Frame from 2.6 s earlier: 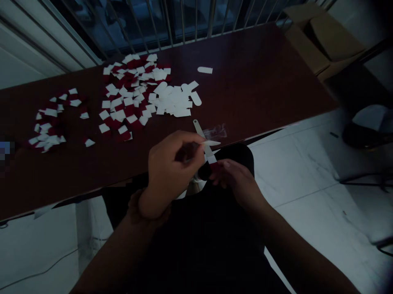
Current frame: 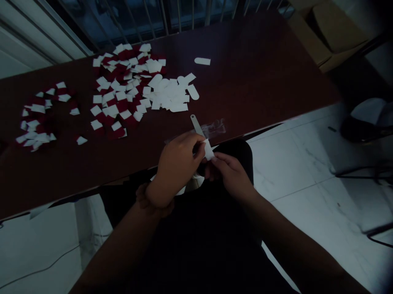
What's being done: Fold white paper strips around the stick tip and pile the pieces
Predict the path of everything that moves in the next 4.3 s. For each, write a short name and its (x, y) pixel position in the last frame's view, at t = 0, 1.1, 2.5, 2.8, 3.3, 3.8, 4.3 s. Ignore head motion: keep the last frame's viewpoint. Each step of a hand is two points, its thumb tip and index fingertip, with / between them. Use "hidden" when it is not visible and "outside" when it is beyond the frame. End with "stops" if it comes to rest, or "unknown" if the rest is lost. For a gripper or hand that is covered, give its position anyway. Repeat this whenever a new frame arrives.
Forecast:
left hand: (202, 145)/(205, 143) (204, 149)/(209, 147) (199, 152)/(206, 154) (199, 152)/(207, 154) (207, 166)/(208, 170) (205, 157)/(206, 167) (206, 156)/(209, 171)
right hand: (210, 157)/(206, 166) (207, 147)/(202, 158) (213, 155)/(209, 170) (212, 153)/(209, 168) (219, 156)/(218, 168) (217, 154)/(216, 161) (218, 153)/(217, 164)

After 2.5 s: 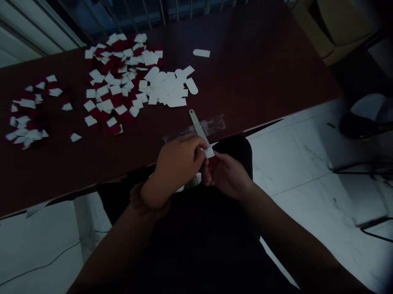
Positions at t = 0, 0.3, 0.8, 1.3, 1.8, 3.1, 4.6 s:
left hand: (198, 149)/(205, 151) (198, 149)/(206, 150) (207, 163)/(207, 167) (205, 154)/(205, 164) (205, 153)/(208, 168) (210, 165)/(210, 156) (207, 150)/(209, 159)
right hand: (213, 152)/(208, 167) (212, 149)/(208, 166) (219, 153)/(218, 165) (216, 151)/(215, 158) (218, 149)/(216, 161) (216, 157)/(216, 173) (214, 149)/(216, 160)

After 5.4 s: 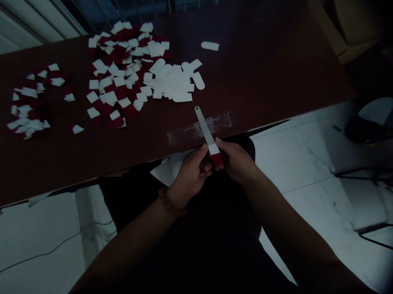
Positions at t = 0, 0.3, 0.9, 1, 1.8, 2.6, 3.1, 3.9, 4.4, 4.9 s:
red and white sleeve piece: (216, 155) (216, 155) (215, 155) (215, 154) (214, 156) (214, 154) (221, 192) hidden hidden hidden
red and white sleeve piece: (78, 129) (78, 129) (78, 129) (78, 129) (78, 129) (78, 129) (78, 129) (78, 129) (78, 129) (73, 144)
left hand: (209, 143)/(216, 154) (207, 147)/(213, 159) (207, 151)/(212, 160) (208, 152)/(212, 160) (216, 169)/(214, 164) (218, 159)/(216, 168) (223, 197)/(222, 210) (108, 160)/(111, 173) (47, 159)/(54, 168) (69, 140)/(77, 140)
right hand: (215, 136)/(214, 157) (220, 141)/(217, 160) (219, 152)/(220, 166) (221, 152)/(220, 166) (220, 160)/(226, 172) (220, 158)/(224, 171) (222, 193)/(223, 207) (221, 186)/(220, 186) unknown

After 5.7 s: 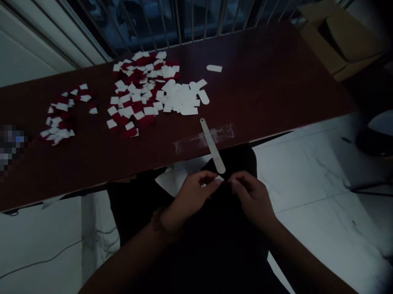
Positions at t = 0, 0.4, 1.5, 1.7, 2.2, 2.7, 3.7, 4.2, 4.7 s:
red and white sleeve piece: (219, 180) (222, 177) (226, 175) (227, 175) (224, 175) (221, 166) stops
left hand: (222, 181)/(221, 180) (225, 176)/(223, 180) (228, 172)/(222, 178) (229, 174)/(226, 176) (226, 165)/(220, 173) (220, 160)/(218, 167) (213, 159)/(212, 168) (217, 163)/(218, 170) (215, 163)/(213, 172)
right hand: (233, 181)/(230, 185) (226, 178)/(226, 179) (228, 174)/(228, 180) (229, 172)/(229, 179) (221, 164)/(223, 170) (221, 160)/(226, 169) (223, 169)/(225, 178) (225, 161)/(224, 167) (224, 160)/(227, 168)

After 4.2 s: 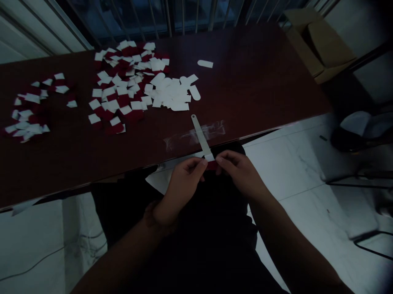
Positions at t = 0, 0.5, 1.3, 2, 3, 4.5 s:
left hand: (208, 160)/(209, 167) (206, 160)/(204, 170) (210, 168)/(211, 174) (207, 163)/(208, 153) (199, 160)/(203, 154) (210, 157)/(210, 165)
right hand: (216, 158)/(215, 164) (215, 157)/(218, 164) (214, 166)/(217, 175) (215, 163)/(208, 169) (212, 164)/(205, 166) (215, 158)/(215, 171)

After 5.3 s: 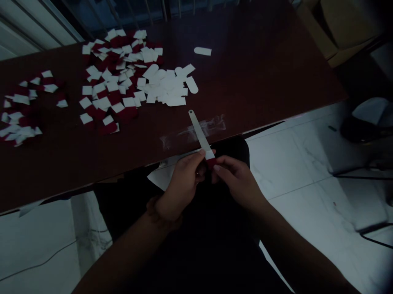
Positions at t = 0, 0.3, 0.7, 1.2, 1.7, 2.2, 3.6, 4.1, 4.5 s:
white paper strip: hidden hidden hidden hidden hidden hidden (190, 86) (200, 78) (191, 149)
left hand: (208, 150)/(213, 159) (206, 148)/(212, 159) (213, 152)/(220, 155) (213, 158)/(220, 156) (210, 158)/(218, 160) (209, 157)/(218, 157) (191, 167)/(200, 173) (188, 173)/(197, 179) (167, 154)/(184, 165)
right hand: (213, 166)/(211, 170) (213, 165)/(208, 172) (212, 166)/(206, 174) (210, 164)/(207, 177) (212, 164)/(207, 177) (212, 163)/(212, 179) (189, 92)/(189, 84) (208, 77)/(205, 79) (201, 151)/(195, 149)

